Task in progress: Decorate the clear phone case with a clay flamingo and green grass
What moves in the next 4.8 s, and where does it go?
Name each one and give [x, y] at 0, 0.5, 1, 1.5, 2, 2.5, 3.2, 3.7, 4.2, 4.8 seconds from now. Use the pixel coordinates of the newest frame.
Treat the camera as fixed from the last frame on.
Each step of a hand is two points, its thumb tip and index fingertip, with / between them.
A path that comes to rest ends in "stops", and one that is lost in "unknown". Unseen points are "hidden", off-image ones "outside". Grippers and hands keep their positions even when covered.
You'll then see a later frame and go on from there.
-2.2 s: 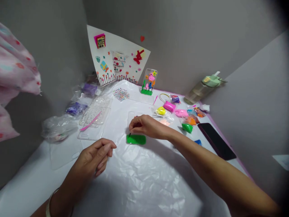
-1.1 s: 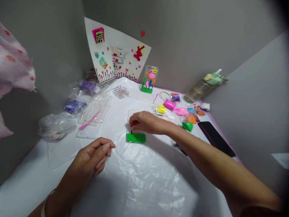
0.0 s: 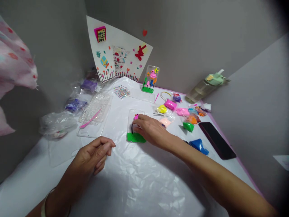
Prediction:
curved black clay strip: hidden hidden hidden hidden hidden hidden [101, 139] [115, 167] [130, 170] [131, 170]
left hand: [111, 143]/[113, 148] [111, 143]/[113, 148] [110, 143]/[112, 148] [111, 143]/[112, 148] [111, 142]/[112, 146] [111, 143]/[112, 143] [107, 138]/[107, 133] [110, 168]/[115, 168] [124, 172]/[131, 169] [128, 174]/[130, 173]
right hand: [138, 127]/[136, 130] [140, 127]/[136, 130] [138, 128]/[135, 131] [137, 132]/[136, 136] [137, 130]/[135, 134] [138, 130]/[135, 133] [137, 136]/[132, 137] [134, 189]/[127, 189] [133, 176]/[129, 171] [137, 173]/[135, 168]

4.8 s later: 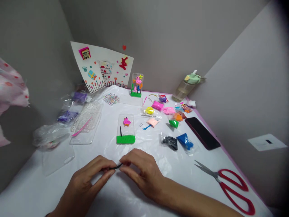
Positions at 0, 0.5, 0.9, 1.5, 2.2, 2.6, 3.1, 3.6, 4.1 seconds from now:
curved black clay strip: [117, 167] [116, 168] [115, 170] [112, 167] [112, 173] [113, 166] [112, 164] [111, 162] [110, 160]
left hand: [114, 171]/[116, 170] [115, 171]/[117, 170] [112, 171]/[116, 172] [115, 197]/[112, 160] [118, 213]/[117, 172] [117, 204]/[113, 160] [73, 188]/[74, 164] [65, 187]/[69, 168] [64, 188]/[71, 171]
right hand: [121, 168]/[120, 164] [120, 170]/[115, 171] [119, 171]/[114, 171] [123, 162]/[119, 164] [125, 157]/[122, 160] [128, 155]/[124, 158] [89, 163]/[87, 145] [85, 169]/[82, 146] [92, 144]/[95, 134]

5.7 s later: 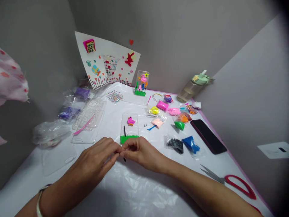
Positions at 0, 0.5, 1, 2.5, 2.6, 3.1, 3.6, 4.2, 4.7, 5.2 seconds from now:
curved black clay strip: [123, 157] [117, 166] [110, 174] [109, 164] [108, 165] [112, 155] [129, 133] stops
left hand: [116, 154]/[121, 156] [107, 149]/[109, 148] [92, 145]/[96, 141] [76, 140]/[77, 131] [77, 140]/[77, 131] [78, 140]/[79, 133] [80, 139]/[79, 134] [81, 140]/[80, 134] stops
right hand: [121, 155]/[122, 159] [116, 169]/[116, 173] [114, 165]/[113, 168] [106, 170]/[112, 165] [107, 170]/[110, 167] [109, 152]/[112, 154] [128, 129]/[129, 129] [127, 129]/[128, 130] [129, 128]/[129, 128] [135, 126]/[132, 124]

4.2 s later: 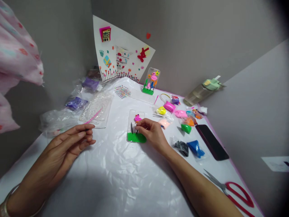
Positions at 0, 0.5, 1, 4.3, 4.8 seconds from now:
right hand: [136, 127]/[136, 127] [138, 126]/[137, 125] [144, 125]/[140, 122] [161, 138]/[157, 132] [166, 144]/[159, 130]

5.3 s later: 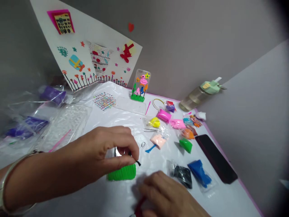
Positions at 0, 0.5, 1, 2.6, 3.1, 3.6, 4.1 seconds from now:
red-handled scissors: [148, 188] [139, 214] stops
bag of black clay: [182, 175] [182, 175] [182, 175] [182, 175] [182, 175] [182, 175] [173, 193]
small lump of black clay: [138, 162] [131, 146] [132, 146] [139, 163] [144, 177] hidden hidden
left hand: [130, 157]/[132, 166] [124, 141]/[128, 148] [124, 142]/[129, 147] [136, 160]/[140, 170] [132, 191]/[158, 183] outside outside

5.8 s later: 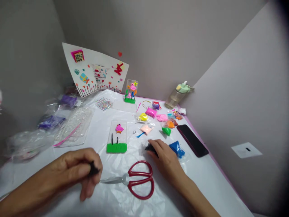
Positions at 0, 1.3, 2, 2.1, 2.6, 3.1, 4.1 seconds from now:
clear phone case with pink clay flamingo and green grass: [117, 136] [117, 136] [117, 136] [117, 136] [117, 136] [117, 136] [104, 141]
thin black clay strip: [112, 139] [112, 139] [112, 139] [112, 139] [112, 139] [112, 139] [108, 151]
curved black clay strip: [117, 140] [117, 140] [117, 140] [117, 140] [117, 140] [117, 140] [114, 146]
small lump of black clay: [93, 169] [113, 171] [122, 192] [121, 191] [118, 184] [87, 174] hidden
left hand: [88, 168]/[88, 180] [117, 168]/[112, 179] [126, 191]/[115, 199] [125, 201]/[112, 204] [113, 160]/[108, 177] [95, 142]/[101, 136] [107, 154]/[103, 157]
right hand: [151, 150]/[147, 142] [125, 184]/[122, 172] [113, 208]/[116, 194] [111, 214]/[114, 201] [123, 189]/[110, 185] [133, 150]/[130, 138] [120, 156]/[119, 157]

